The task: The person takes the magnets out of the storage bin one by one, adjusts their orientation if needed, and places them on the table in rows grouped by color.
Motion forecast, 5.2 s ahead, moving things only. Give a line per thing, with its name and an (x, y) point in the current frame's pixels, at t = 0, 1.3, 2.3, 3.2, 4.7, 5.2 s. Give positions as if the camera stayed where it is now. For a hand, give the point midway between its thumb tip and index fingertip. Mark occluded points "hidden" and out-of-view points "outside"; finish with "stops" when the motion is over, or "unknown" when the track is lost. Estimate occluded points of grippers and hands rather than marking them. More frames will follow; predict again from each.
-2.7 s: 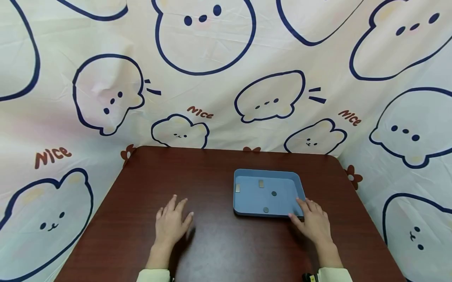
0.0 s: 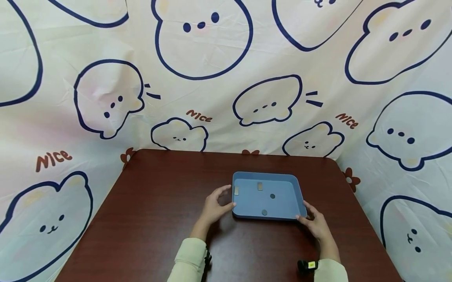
silver rectangular magnet: (237, 191) hidden hidden hidden hidden (257, 196)
left hand: (229, 195) (249, 183) (254, 184) (252, 186) (250, 191) (251, 192)

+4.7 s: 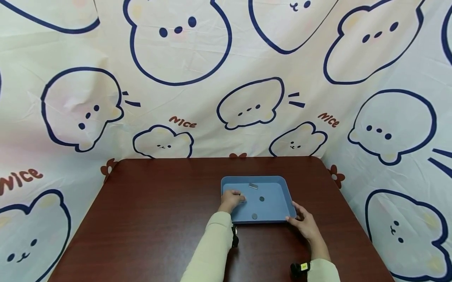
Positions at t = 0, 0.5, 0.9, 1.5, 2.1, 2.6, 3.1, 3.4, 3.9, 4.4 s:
silver rectangular magnet: hidden (246, 200) (245, 200) (245, 200) (249, 199) (249, 195) (250, 191) (248, 191) (241, 192) (229, 192)
left hand: (238, 195) (240, 196) (241, 199) (241, 201) (243, 200) (243, 197) (244, 193) (242, 194) (235, 194) (223, 194)

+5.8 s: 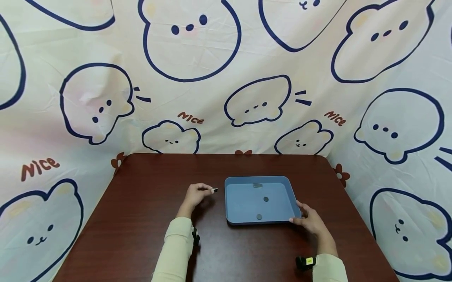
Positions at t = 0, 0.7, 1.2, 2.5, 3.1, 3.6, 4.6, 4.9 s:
left hand: (208, 190) (208, 190) (206, 190) (205, 190) (206, 189) (220, 190) (243, 186) (245, 186)

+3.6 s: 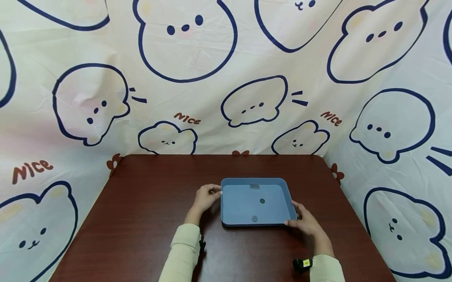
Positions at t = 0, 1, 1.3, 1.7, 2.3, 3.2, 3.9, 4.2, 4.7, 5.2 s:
left hand: (217, 191) (240, 187) (242, 187) (247, 187) (250, 189) (253, 189) (251, 191) (251, 193) (250, 190) (250, 187)

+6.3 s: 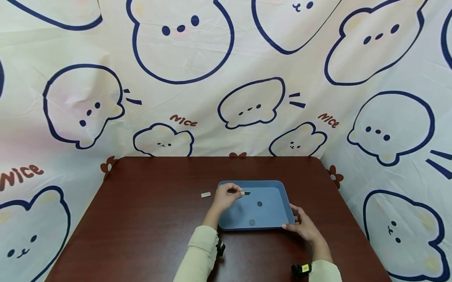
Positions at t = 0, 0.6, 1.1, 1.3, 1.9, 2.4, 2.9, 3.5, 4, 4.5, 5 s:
silver rectangular magnet: (246, 193) (232, 194) (213, 195) (206, 194) (188, 195) (184, 194) (182, 196) stops
left hand: (238, 193) (224, 194) (205, 197) (197, 197) (180, 197) (178, 194) (175, 195) (172, 195) (171, 195) (171, 194) (177, 194)

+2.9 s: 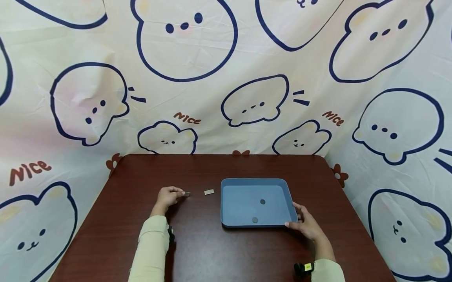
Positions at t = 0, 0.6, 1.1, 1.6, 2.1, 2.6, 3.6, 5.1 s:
left hand: (179, 192) (176, 192) (175, 193) (175, 192) (180, 191) (196, 194) (230, 197) (250, 198)

